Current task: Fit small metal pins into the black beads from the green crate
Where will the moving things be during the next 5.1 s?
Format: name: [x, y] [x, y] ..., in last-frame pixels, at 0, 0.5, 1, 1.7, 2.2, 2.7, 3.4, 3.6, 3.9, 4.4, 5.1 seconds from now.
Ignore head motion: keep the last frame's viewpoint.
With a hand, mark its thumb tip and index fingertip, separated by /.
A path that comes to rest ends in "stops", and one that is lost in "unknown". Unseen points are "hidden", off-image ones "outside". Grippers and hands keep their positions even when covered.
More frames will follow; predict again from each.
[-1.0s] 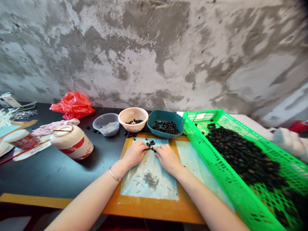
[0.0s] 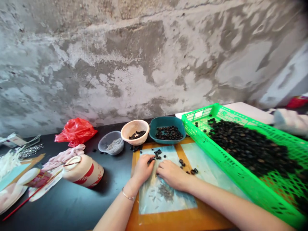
round black bead: hidden hidden hidden hidden [174, 157] [166, 163] [166, 164] [165, 164] [165, 165] [164, 166] [166, 173]
small black bead insert: [150, 160] [155, 158] [156, 160] [158, 157] [159, 160] [163, 164] hidden hidden hidden hidden hidden
left hand: [153, 161]/[156, 157] [154, 157]/[156, 155] [157, 160]/[157, 158] [157, 159]/[157, 157] [161, 161]/[160, 159] [163, 165]/[161, 162] [164, 165]/[162, 162] [163, 165]/[162, 162] [163, 165]/[163, 163] [164, 165]/[162, 167] [166, 168]/[164, 175]
right hand: [159, 174]/[158, 175] [160, 160]/[160, 162] [161, 161]/[161, 162] [175, 156]/[176, 155] [175, 159]/[173, 157] [167, 167]/[166, 160] [167, 168]/[166, 163] [167, 168]/[167, 163] [167, 168]/[167, 163] [165, 170]/[165, 166] [165, 175]/[161, 171]

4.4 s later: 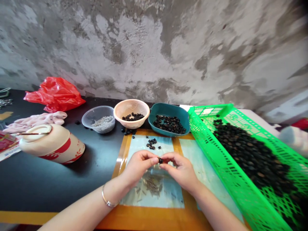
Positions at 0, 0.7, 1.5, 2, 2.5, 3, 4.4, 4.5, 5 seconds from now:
round black bead: [160, 160] [160, 169] [164, 169] [196, 147] hidden hidden hidden hidden hidden
small black bead insert: hidden hidden hidden hidden [147, 152] [147, 153] [152, 156] [153, 156] [155, 160]
left hand: [161, 159]/[157, 160] [162, 164]/[158, 170] [166, 176]/[167, 165] [151, 151]/[153, 145] [148, 154]/[149, 150] [148, 155]/[152, 152] [155, 159]/[154, 154] [156, 160]/[154, 154] [157, 161]/[155, 157]
right hand: [160, 165]/[160, 159] [159, 171]/[155, 166] [162, 172]/[168, 174] [204, 147]/[195, 143] [161, 160]/[157, 157] [158, 173]/[155, 172] [152, 180]/[151, 181] [153, 179]/[152, 180] [160, 160]/[159, 162]

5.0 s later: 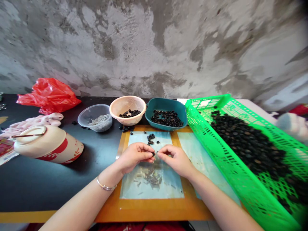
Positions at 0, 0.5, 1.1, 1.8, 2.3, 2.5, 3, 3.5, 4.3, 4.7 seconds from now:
round black bead: hidden hidden hidden [174, 153] [162, 155] [160, 154] [160, 153] [161, 156] [160, 157] [157, 156]
right hand: [158, 154]/[158, 156] [157, 153]/[157, 156] [158, 154]/[158, 159] [178, 154]/[172, 152] [164, 158]/[161, 155] [160, 158]/[158, 154] [160, 156]/[160, 153] [161, 159]/[159, 155] [160, 160]/[159, 155] [158, 160]/[156, 154]

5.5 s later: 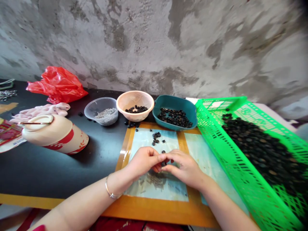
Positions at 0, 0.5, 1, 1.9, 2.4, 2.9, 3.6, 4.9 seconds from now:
left hand: [170, 156]/[162, 163] [168, 157]/[157, 164] [169, 155]/[163, 165] [168, 158]/[163, 163] [174, 178]/[173, 162] [175, 178]/[173, 165] [168, 159]/[169, 157] [170, 159]/[166, 165]
right hand: [161, 168]/[160, 161] [160, 169]/[162, 165] [163, 165]/[168, 166] [162, 165]/[163, 163] [164, 170]/[171, 168] [166, 169]/[173, 168] [166, 161]/[165, 153] [166, 168]/[161, 158]

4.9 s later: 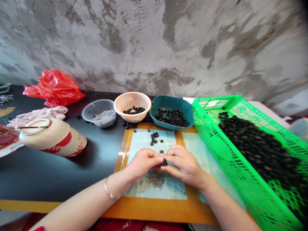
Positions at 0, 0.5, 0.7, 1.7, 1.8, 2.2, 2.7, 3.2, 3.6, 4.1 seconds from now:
left hand: [167, 159]/[163, 164] [165, 154]/[167, 155] [170, 169]/[168, 150] [165, 155]/[162, 161] [165, 155]/[162, 163] [167, 159]/[162, 165] [166, 158]/[163, 165] [169, 173]/[170, 159] [169, 169]/[169, 156] [147, 137]/[147, 132]
right hand: [163, 167]/[159, 158] [164, 163]/[162, 158] [165, 165]/[163, 159] [166, 161]/[160, 154] [165, 162]/[160, 154] [163, 165]/[160, 160] [164, 164]/[161, 160] [164, 164]/[163, 165] [165, 163]/[161, 160] [243, 126]/[219, 120]

